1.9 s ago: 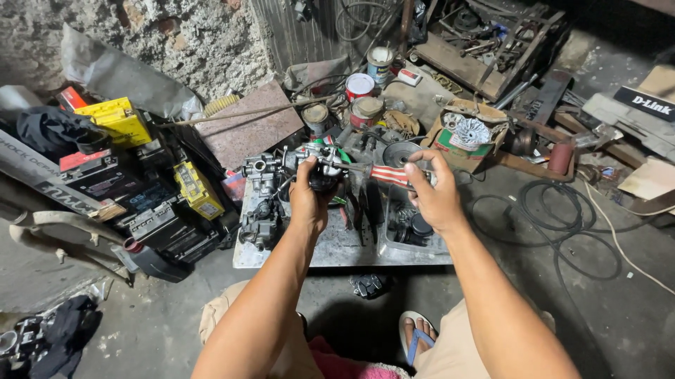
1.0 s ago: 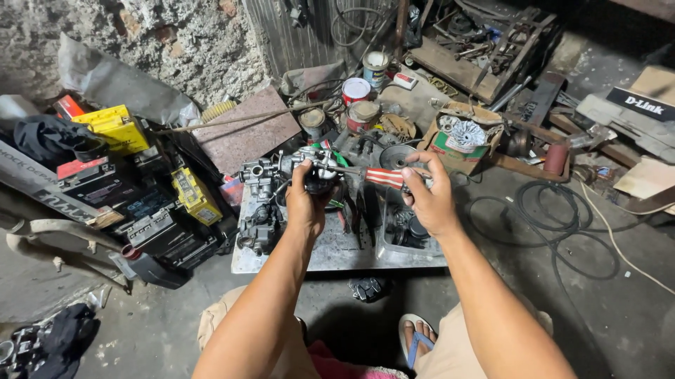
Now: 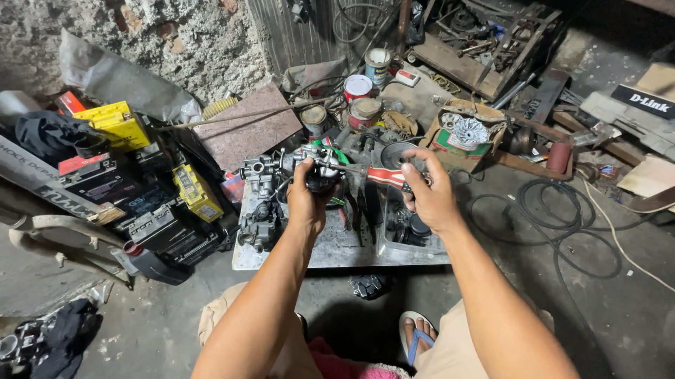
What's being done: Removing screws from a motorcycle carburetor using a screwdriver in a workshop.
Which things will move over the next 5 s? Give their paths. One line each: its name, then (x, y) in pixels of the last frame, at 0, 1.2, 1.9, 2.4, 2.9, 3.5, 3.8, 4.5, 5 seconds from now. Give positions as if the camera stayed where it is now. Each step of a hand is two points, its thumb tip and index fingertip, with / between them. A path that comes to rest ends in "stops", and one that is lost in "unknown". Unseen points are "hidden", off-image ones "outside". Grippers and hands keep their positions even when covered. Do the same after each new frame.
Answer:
right hand: (405, 167)/(404, 155) (408, 166)/(401, 162) (409, 165)/(407, 164) (410, 164)/(404, 166) (397, 176)/(407, 161) (403, 171)/(411, 155) (418, 159)/(402, 162) (417, 157)/(402, 159) (397, 172)/(405, 155)

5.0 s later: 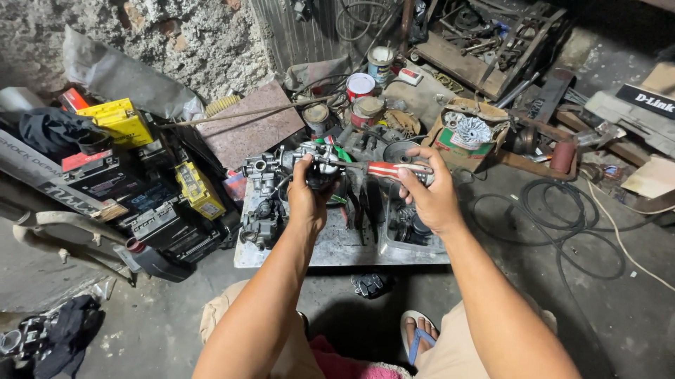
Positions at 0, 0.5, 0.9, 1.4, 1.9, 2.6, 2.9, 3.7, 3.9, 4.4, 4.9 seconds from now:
right hand: (400, 171)/(408, 154) (407, 166)/(414, 146) (418, 159)/(405, 154) (406, 166)/(408, 155) (405, 167)/(424, 140) (396, 178)/(410, 152) (409, 166)/(400, 164) (408, 166)/(403, 158) (396, 183)/(409, 159) (402, 167)/(395, 178) (408, 166)/(400, 166)

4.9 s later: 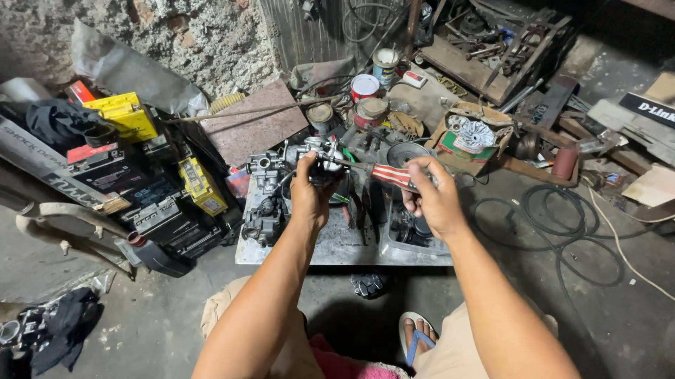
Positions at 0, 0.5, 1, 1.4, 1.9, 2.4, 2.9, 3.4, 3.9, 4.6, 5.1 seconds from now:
right hand: (413, 165)/(405, 166) (404, 175)/(410, 160) (410, 168)/(410, 158) (418, 162)/(406, 165) (410, 172)/(411, 165) (414, 168)/(402, 170) (416, 167)/(402, 167) (403, 176)/(408, 167) (393, 185)/(399, 167) (409, 168)/(405, 160) (419, 162)/(406, 164)

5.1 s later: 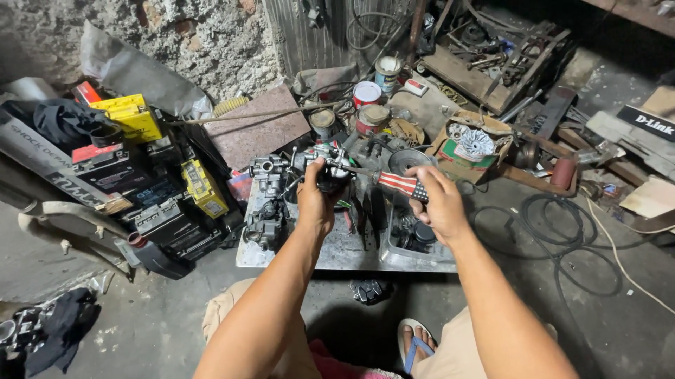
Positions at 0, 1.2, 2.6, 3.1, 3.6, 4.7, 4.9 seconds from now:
right hand: (421, 170)/(408, 172) (422, 168)/(413, 167) (396, 195)/(397, 175) (402, 189)/(400, 176) (407, 185)/(398, 191) (412, 177)/(402, 190) (412, 177)/(404, 184)

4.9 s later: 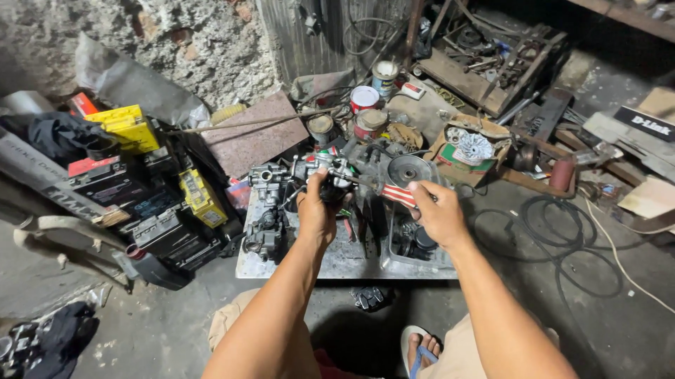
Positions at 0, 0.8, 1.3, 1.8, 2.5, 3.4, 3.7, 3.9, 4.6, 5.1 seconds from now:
right hand: (413, 185)/(405, 192) (419, 184)/(409, 184) (406, 195)/(404, 189) (409, 190)/(395, 184) (415, 187)/(407, 181) (411, 192)/(408, 188) (410, 189)/(402, 189) (413, 194)/(407, 186) (403, 197)/(400, 196) (413, 188)/(406, 195)

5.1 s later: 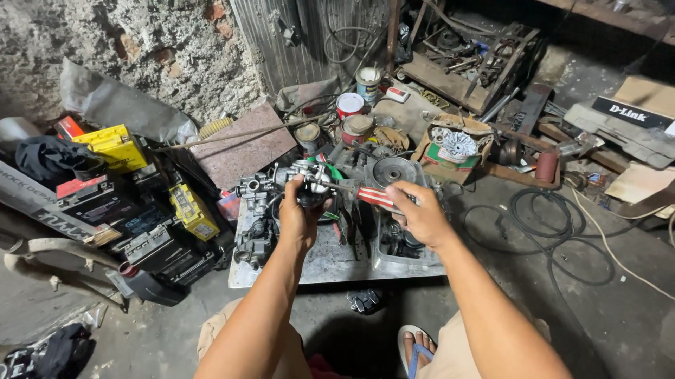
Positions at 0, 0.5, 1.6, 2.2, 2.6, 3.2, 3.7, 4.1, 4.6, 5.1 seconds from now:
right hand: (392, 189)/(386, 195) (378, 199)/(379, 186) (380, 204)/(380, 191) (389, 189)/(376, 189) (377, 211)/(374, 191) (381, 211)/(377, 200) (374, 214)/(371, 196) (383, 203)/(377, 197) (370, 214)/(370, 205) (383, 210)/(374, 206)

